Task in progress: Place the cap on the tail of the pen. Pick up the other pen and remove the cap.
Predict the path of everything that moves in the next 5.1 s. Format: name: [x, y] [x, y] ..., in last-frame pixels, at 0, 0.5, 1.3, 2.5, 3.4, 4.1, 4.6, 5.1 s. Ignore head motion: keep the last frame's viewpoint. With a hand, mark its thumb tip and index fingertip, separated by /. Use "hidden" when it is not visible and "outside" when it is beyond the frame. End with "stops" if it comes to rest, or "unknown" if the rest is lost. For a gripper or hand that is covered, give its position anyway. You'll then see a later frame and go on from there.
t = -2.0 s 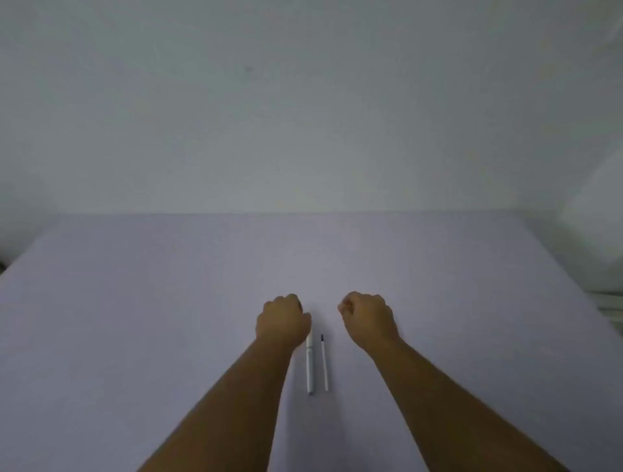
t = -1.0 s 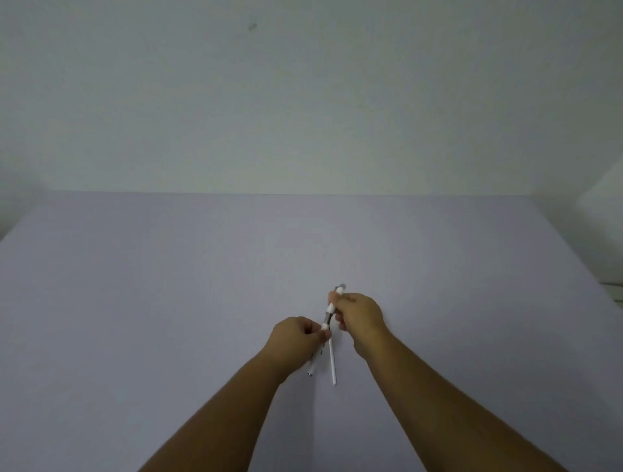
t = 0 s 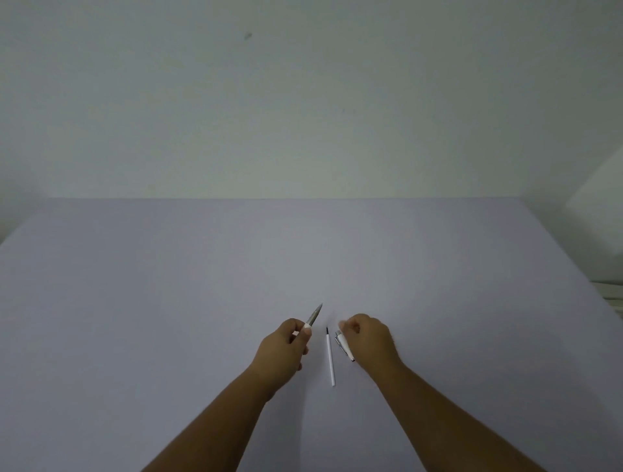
white pen barrel: [300, 336] [310, 326] [315, 335] [322, 334] [321, 330] [305, 324] [307, 331] [316, 333]
silver pen tip section: [314, 314] [331, 309] [338, 317] [342, 320] [338, 316] [364, 290] [357, 335] [354, 341]
black and clear ink refill: hidden hidden hidden hidden hidden [323, 304] [324, 313] [333, 315]
left hand: [305, 323]/[309, 331] [315, 317]/[323, 337] [319, 322]/[321, 339] [324, 322]/[325, 341] [322, 319]/[324, 338] [309, 312]/[320, 315] [312, 321]/[321, 322] [322, 323]/[332, 326]
right hand: [342, 319]/[347, 335] [324, 308]/[320, 314] [329, 315]/[325, 311] [334, 315]/[333, 317] [330, 311]/[329, 319] [362, 291]/[362, 282] [362, 336]/[357, 330] [353, 320]/[346, 314]

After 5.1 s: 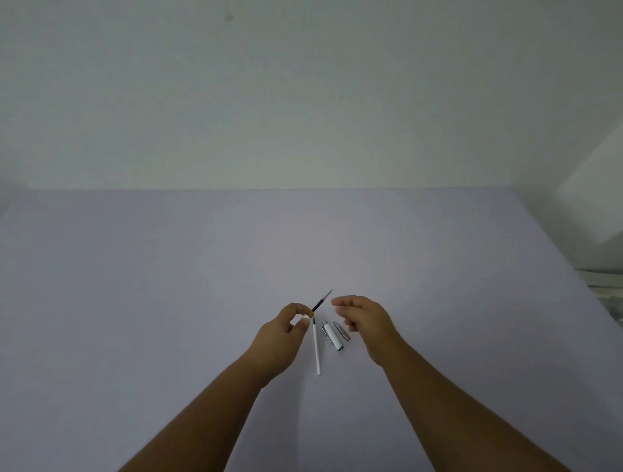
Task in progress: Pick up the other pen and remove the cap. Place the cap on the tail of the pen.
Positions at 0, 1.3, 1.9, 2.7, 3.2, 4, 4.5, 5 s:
white pen barrel: [299, 323] [288, 323] [277, 329] [298, 330] [307, 324] [289, 331] [301, 328] [309, 329]
silver pen tip section: [342, 331] [342, 331] [342, 331] [342, 331] [342, 331] [338, 300] [336, 274] [328, 295]
white ink refill: [316, 346] [316, 346] [306, 344] [313, 307] [318, 309] [301, 313] [315, 308] [318, 315]
black and clear ink refill: [317, 306] [343, 320] stops
left hand: [306, 313]/[316, 317] [290, 320]/[298, 318] [281, 326]/[285, 322] [304, 327]/[309, 323] [313, 321]/[317, 309] [297, 328]/[302, 316] [307, 324]/[312, 311] [315, 324]/[320, 312]
right hand: [339, 310]/[331, 305] [348, 317]/[349, 321] [314, 343]/[313, 343] [309, 312]/[307, 320] [319, 288]/[319, 297] [344, 323]/[349, 328] [334, 277]/[330, 280] [327, 295]/[323, 296]

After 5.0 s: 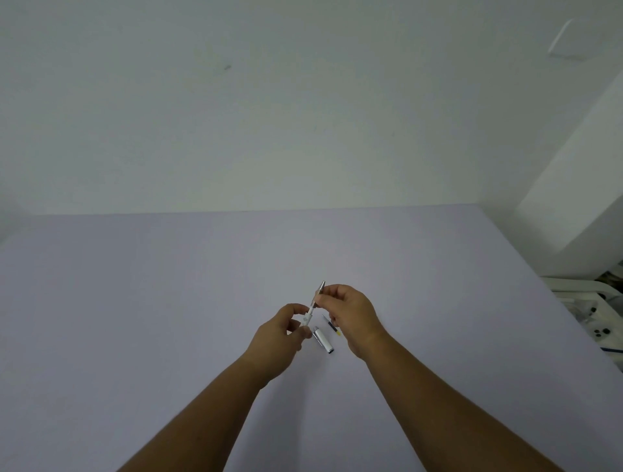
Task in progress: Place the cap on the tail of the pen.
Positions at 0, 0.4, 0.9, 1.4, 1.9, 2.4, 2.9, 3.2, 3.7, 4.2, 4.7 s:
white pen barrel: [302, 327] [303, 322] [304, 316] [307, 316] [310, 317] [311, 316] [313, 315] [311, 316] [311, 314] [289, 324] [282, 336]
white pen cap with clip: [323, 340] [323, 340] [323, 340] [323, 340] [323, 340] [323, 340] [323, 340] [323, 340] [323, 340] [323, 340] [315, 323]
silver pen tip section: [317, 295] [318, 297] [320, 295] [322, 296] [328, 300] [327, 299] [330, 295] [328, 297] [328, 297] [299, 298] [288, 301]
left hand: [307, 322]/[311, 312] [309, 320]/[310, 321] [309, 315]/[308, 315] [310, 314]/[310, 314] [315, 314]/[314, 314] [315, 315]/[314, 315] [316, 316]/[316, 314] [314, 315]/[313, 315] [312, 311]/[309, 314] [298, 321]/[299, 315] [287, 321]/[294, 320]
right hand: [317, 295]/[313, 296] [309, 300]/[314, 306] [314, 287]/[314, 301] [315, 286]/[317, 300] [315, 282]/[328, 304] [316, 289]/[321, 302] [320, 290]/[319, 298] [318, 290]/[317, 300] [314, 290]/[324, 306] [332, 315]/[331, 324] [313, 312]/[317, 316]

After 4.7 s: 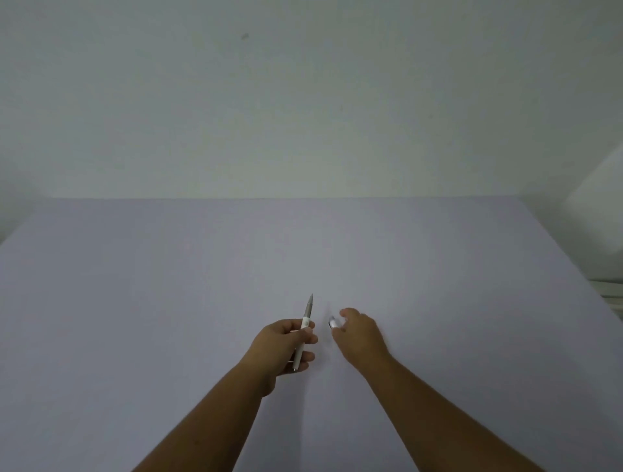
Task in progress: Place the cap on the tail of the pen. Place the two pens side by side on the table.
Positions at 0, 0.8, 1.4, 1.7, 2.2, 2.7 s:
white pen barrel: [301, 344] [317, 347] [322, 343] [322, 342] [324, 352] [325, 351]
white pen cap with clip: [336, 326] [332, 299] [333, 296] [319, 301] [323, 315] [323, 315]
black and clear ink refill: [359, 336] [359, 336] [359, 336] [359, 336] [348, 334] [343, 332]
left hand: [307, 328]/[314, 327] [322, 328]/[334, 331] [328, 323]/[336, 325] [327, 328]/[326, 326] [328, 338]/[325, 336] [328, 337]/[323, 336]
right hand: [335, 316]/[338, 319] [328, 294]/[324, 298] [339, 287]/[335, 291] [370, 327]/[366, 328] [356, 335]/[351, 333] [350, 334]/[348, 334]

